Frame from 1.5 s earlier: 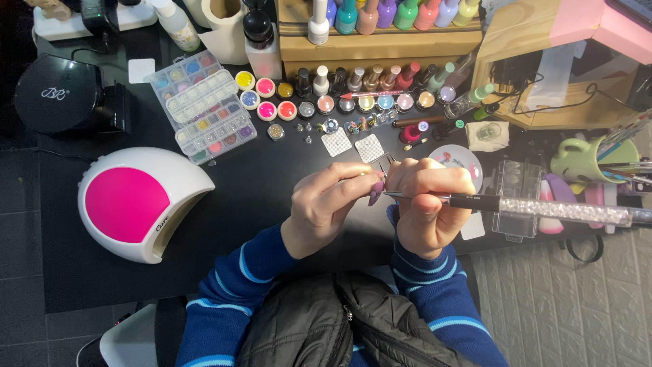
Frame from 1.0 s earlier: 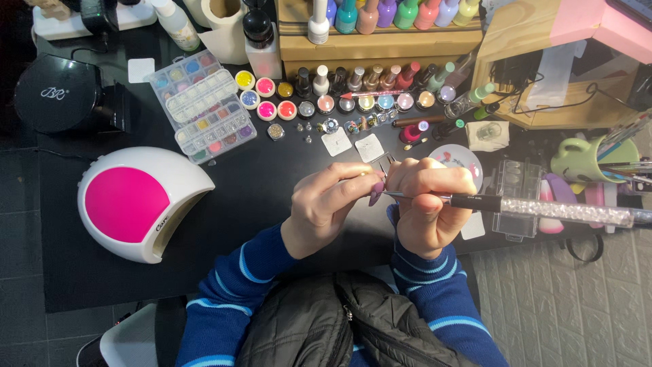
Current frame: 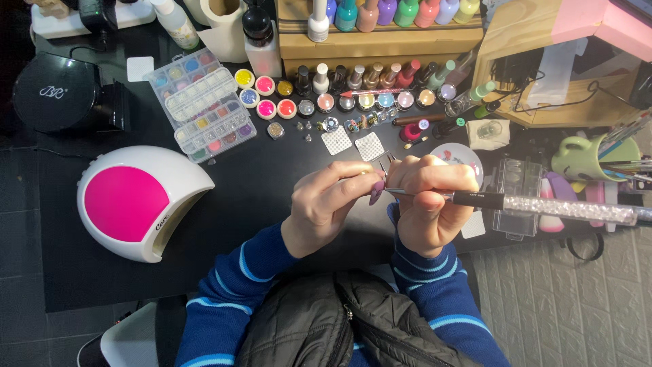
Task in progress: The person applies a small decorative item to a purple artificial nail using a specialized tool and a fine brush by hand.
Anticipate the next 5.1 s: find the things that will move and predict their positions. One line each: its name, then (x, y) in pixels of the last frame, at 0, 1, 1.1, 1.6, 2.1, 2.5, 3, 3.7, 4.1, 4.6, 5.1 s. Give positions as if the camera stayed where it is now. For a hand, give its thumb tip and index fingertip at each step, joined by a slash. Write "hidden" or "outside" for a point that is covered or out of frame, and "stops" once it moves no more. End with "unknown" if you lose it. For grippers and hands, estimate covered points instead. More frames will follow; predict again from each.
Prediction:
purple artificial nail on a holder: (377, 191) (377, 191) (377, 191) (377, 192) (376, 191) (352, 178) (347, 176) (355, 175) stops
fine nail brush with black and crystal handle: (517, 203) (519, 204) (519, 204) (520, 203) (536, 205) (457, 227) (431, 227) (419, 242) stops
left hand: (371, 184)/(386, 179) (372, 185)/(387, 180) (372, 185)/(387, 180) (373, 186)/(388, 181) (372, 186)/(383, 182) (358, 170)/(368, 166) stops
right hand: (435, 195)/(412, 189) (436, 196)/(413, 190) (437, 195)/(414, 189) (437, 195)/(414, 191) (474, 195)/(445, 196) (449, 204)/(433, 191) (411, 206)/(394, 189) (396, 212)/(385, 199) (392, 209)/(383, 199) (389, 212)/(383, 201) (386, 211)/(380, 200)

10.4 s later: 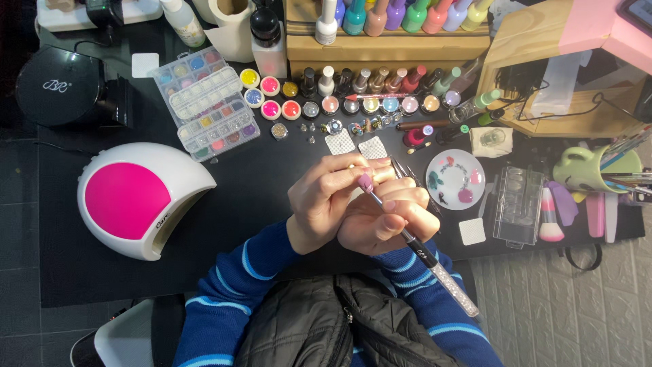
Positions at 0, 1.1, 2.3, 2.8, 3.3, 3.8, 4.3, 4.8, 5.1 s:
purple artificial nail on a holder: (365, 182) (364, 184) (366, 185) (392, 205) (397, 210) (395, 210) (392, 210) (391, 210) (399, 208)
fine nail brush with black and crystal handle: (424, 254) (424, 256) (486, 262) (518, 235) (490, 217) (485, 214) (489, 217) (506, 232) (499, 241)
left hand: (366, 173)/(372, 169) (365, 177)/(372, 172) (372, 181)/(377, 178) (399, 199)/(403, 198) (405, 202)/(412, 199) (402, 203)/(408, 198) (401, 203)/(407, 199) (399, 208)/(405, 201) (406, 204)/(411, 206)
right hand: (397, 222)/(389, 213) (399, 225)/(393, 217) (473, 233)/(454, 228) (487, 207)/(478, 207) (461, 200)/(457, 204) (460, 201)/(456, 202) (464, 202)/(458, 205) (480, 211)/(468, 212) (482, 210)/(470, 209)

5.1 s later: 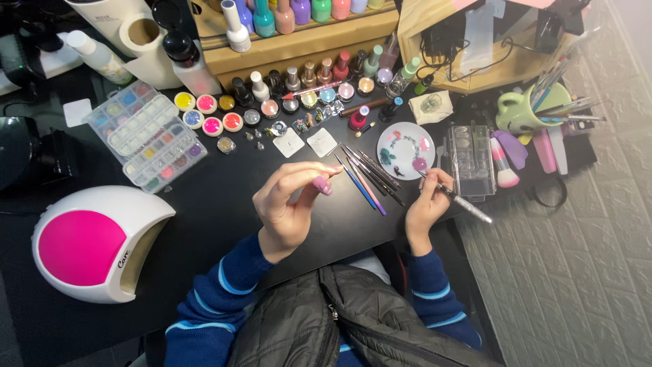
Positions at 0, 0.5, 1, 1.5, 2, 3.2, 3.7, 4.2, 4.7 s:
purple artificial nail on a holder: (322, 185) (302, 172) (297, 173) (297, 165) (298, 170) (302, 172) stops
fine nail brush with black and crystal handle: (455, 198) (417, 194) (395, 192) (386, 201) (381, 217) (373, 228) stops
left hand: (327, 180)/(333, 180) (303, 166)/(310, 172) (297, 166)/(306, 166) (295, 155)/(303, 158) (297, 160)/(308, 161) (305, 164)/(310, 160) stops
right hand: (434, 173)/(424, 174) (391, 172)/(383, 164) (376, 171)/(367, 157) (370, 185)/(350, 170) (352, 191)/(338, 184) (333, 199)/(326, 191) (332, 197)/(326, 189) (330, 192)/(322, 187) (330, 191)/(323, 186)

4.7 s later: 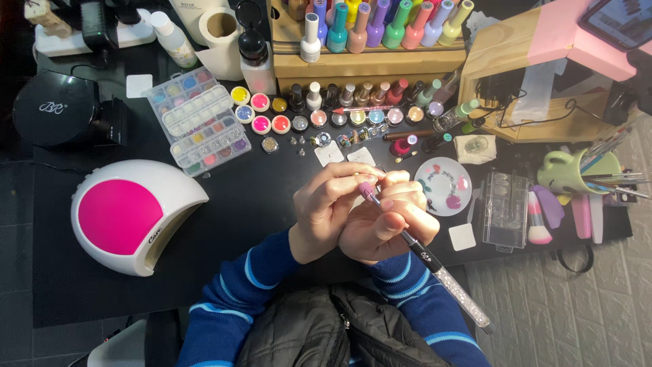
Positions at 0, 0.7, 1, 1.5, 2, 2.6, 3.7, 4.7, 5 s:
left hand: (369, 183)/(375, 180) (371, 184)/(374, 180) (370, 183)/(375, 178) (372, 184)/(372, 179) (378, 187)/(373, 179) (371, 185)/(373, 181) (372, 184)/(372, 180) (382, 190)/(371, 179) (382, 192)/(370, 179)

